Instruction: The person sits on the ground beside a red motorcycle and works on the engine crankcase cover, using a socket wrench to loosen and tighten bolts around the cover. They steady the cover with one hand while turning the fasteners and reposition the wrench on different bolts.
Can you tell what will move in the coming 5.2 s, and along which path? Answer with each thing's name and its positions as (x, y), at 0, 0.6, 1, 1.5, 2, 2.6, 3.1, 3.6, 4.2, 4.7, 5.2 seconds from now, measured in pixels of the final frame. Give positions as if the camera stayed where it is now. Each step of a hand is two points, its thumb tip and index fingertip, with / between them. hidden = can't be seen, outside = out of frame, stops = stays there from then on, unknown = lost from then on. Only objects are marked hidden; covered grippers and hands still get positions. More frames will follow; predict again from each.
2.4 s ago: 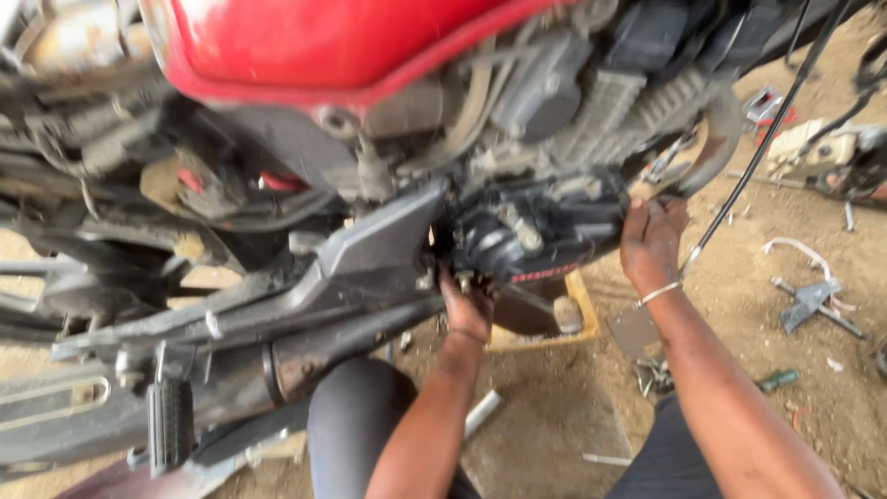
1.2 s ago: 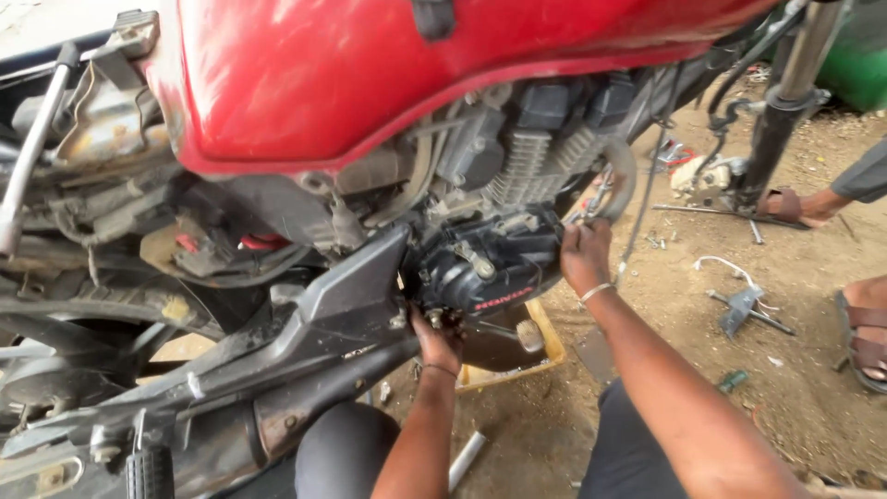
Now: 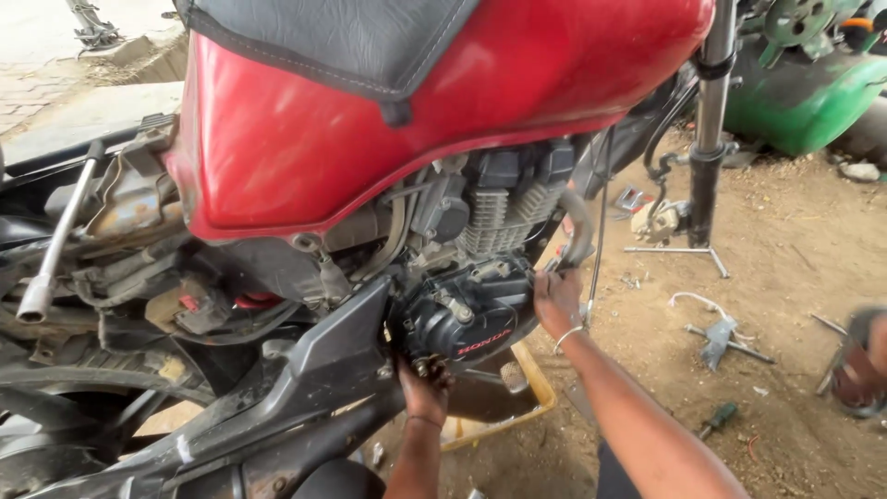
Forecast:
left hand: (397, 349)/(435, 357) (398, 350)/(429, 357) (394, 352)/(421, 361) (396, 351)/(421, 343) (398, 352)/(425, 346) (401, 349)/(426, 341) (399, 350)/(420, 341) stops

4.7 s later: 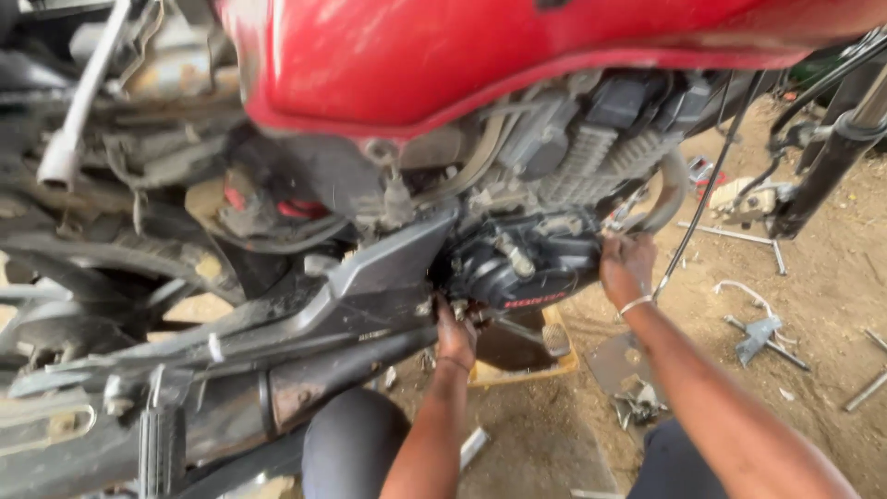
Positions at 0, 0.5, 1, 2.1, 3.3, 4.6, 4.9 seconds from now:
black Honda crankcase cover: (528, 263) (525, 262) (529, 262) (522, 258) (512, 262) stops
right hand: (610, 244)/(611, 260) (610, 235)/(601, 256) (614, 235)/(609, 248) (607, 235)/(604, 248) (601, 237)/(603, 255) (598, 239)/(598, 258) (603, 236)/(592, 255)

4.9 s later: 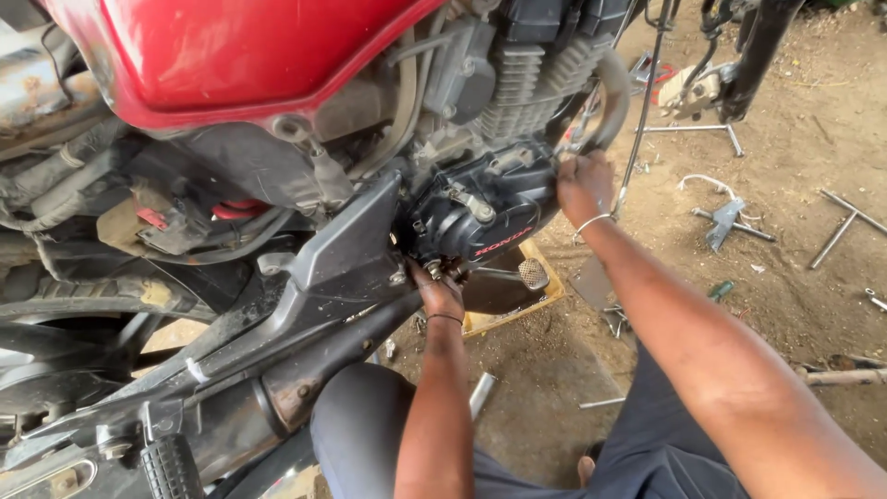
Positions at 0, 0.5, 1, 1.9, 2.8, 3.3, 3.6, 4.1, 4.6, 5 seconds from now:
black Honda crankcase cover: (486, 207) (487, 207) (489, 208) (487, 209) (479, 207) (482, 213) (480, 212) (489, 205) (513, 190) (512, 189)
silver metal pipe: (480, 396) (480, 396) (480, 396) (480, 396) (480, 396) (480, 396) (480, 396) (480, 396) (480, 396) (488, 422)
left hand: (405, 258)/(437, 245) (408, 256)/(436, 251) (409, 254)/(442, 252) (404, 258)/(443, 253) (402, 257)/(439, 250) (404, 264)/(435, 255) (428, 275)/(433, 278) (484, 197)/(448, 200) (507, 186)/(457, 186) (516, 184)/(477, 155)
right hand: (569, 163)/(563, 185) (567, 162)/(565, 184) (569, 165)/(567, 177) (571, 165)/(564, 184) (558, 171)/(559, 182) (563, 187)/(567, 189) (561, 173)/(568, 176) (556, 255)/(560, 245) (490, 409)/(481, 408) (496, 415)/(490, 407)

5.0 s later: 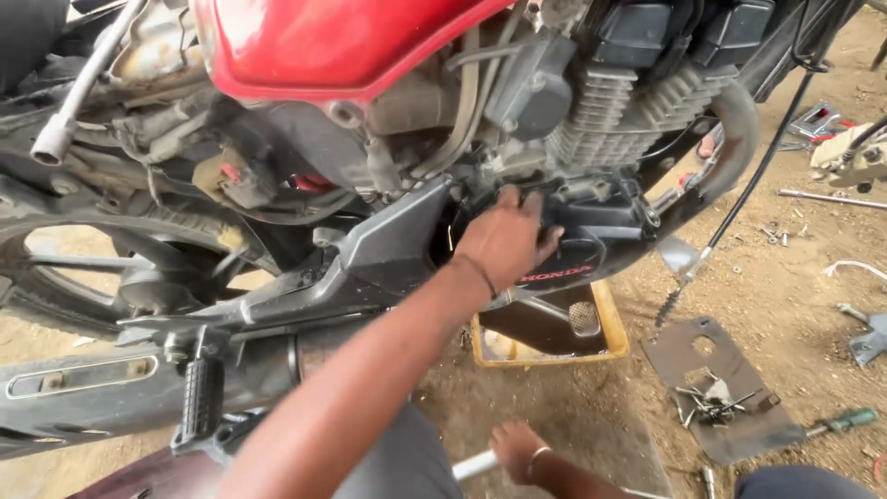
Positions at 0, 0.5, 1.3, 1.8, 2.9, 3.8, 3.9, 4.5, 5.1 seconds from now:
silver metal pipe: (478, 464) (486, 319) (475, 349) (488, 316) (493, 328) (480, 333) (477, 319) (472, 365) (478, 319)
left hand: (561, 230)/(530, 190) (548, 246)/(531, 213) (549, 246)/(545, 202) (546, 248)/(551, 202) (549, 249)/(549, 204) (553, 251)/(557, 206) stops
right hand: (505, 459)/(501, 449) (483, 327)/(497, 309) (497, 342)/(493, 322) (494, 318)/(505, 306) (495, 323)/(507, 310) (493, 334)/(495, 315) (489, 326)/(500, 314) (498, 359)/(489, 338) (501, 325)/(508, 307)

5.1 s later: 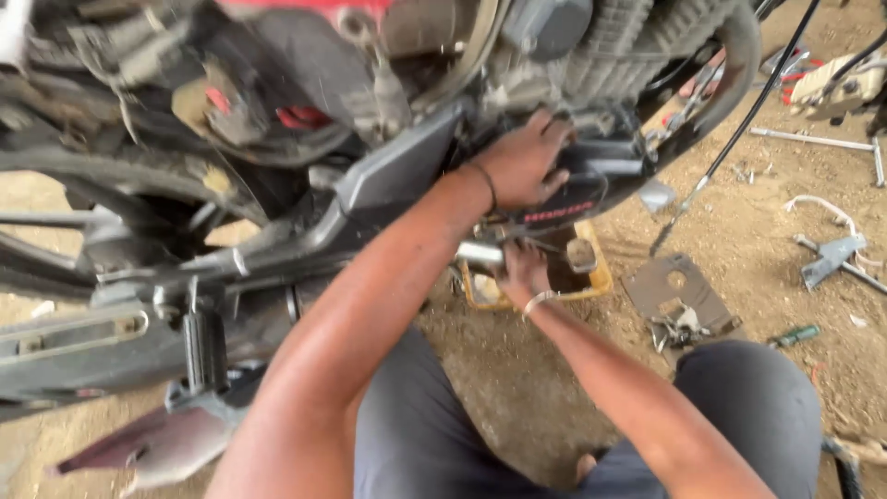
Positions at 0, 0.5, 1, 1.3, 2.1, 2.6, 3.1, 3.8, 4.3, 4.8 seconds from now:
black Honda crankcase cover: (557, 171) (559, 168) (557, 166) (556, 166) (555, 169) (567, 173) (553, 162) (569, 151) (571, 150) (563, 173)
silver metal pipe: (485, 255) (488, 286) (485, 290) (494, 294) (487, 295) (508, 306) (516, 288) (468, 268) (475, 227) (556, 328)
left hand: (563, 180)/(570, 135) (568, 181)/(577, 135) (561, 181)/(574, 137) (565, 177)/(578, 136) (575, 165)/(566, 121) (510, 203)/(482, 197) (463, 216)/(482, 208) (472, 232)/(486, 220) (481, 235)/(491, 223) (493, 232)/(473, 226)
right hand: (498, 267)/(505, 249) (499, 289)/(499, 271) (481, 295)/(489, 270) (507, 296)/(501, 269) (502, 301)/(494, 280) (524, 318)/(525, 304) (565, 276)/(549, 265) (540, 262)/(533, 242) (543, 223)/(530, 205) (586, 350)/(597, 344)

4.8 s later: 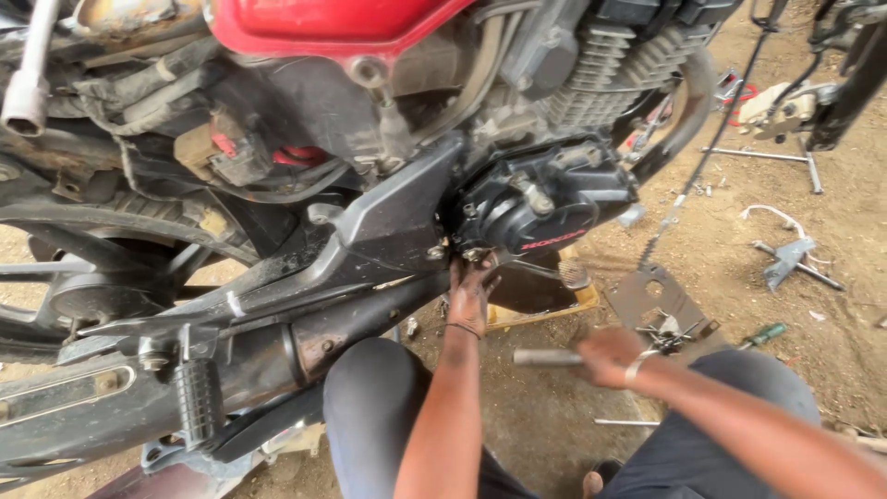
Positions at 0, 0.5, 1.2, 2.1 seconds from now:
silver metal pipe: (553, 359) (530, 427) stops
left hand: (479, 263)/(457, 256) (468, 261)/(469, 251) (474, 267)/(477, 258) (485, 264)/(479, 253)
right hand: (577, 376)/(586, 369) (582, 296)/(578, 281) (651, 169)/(636, 165) (658, 169)/(640, 172)

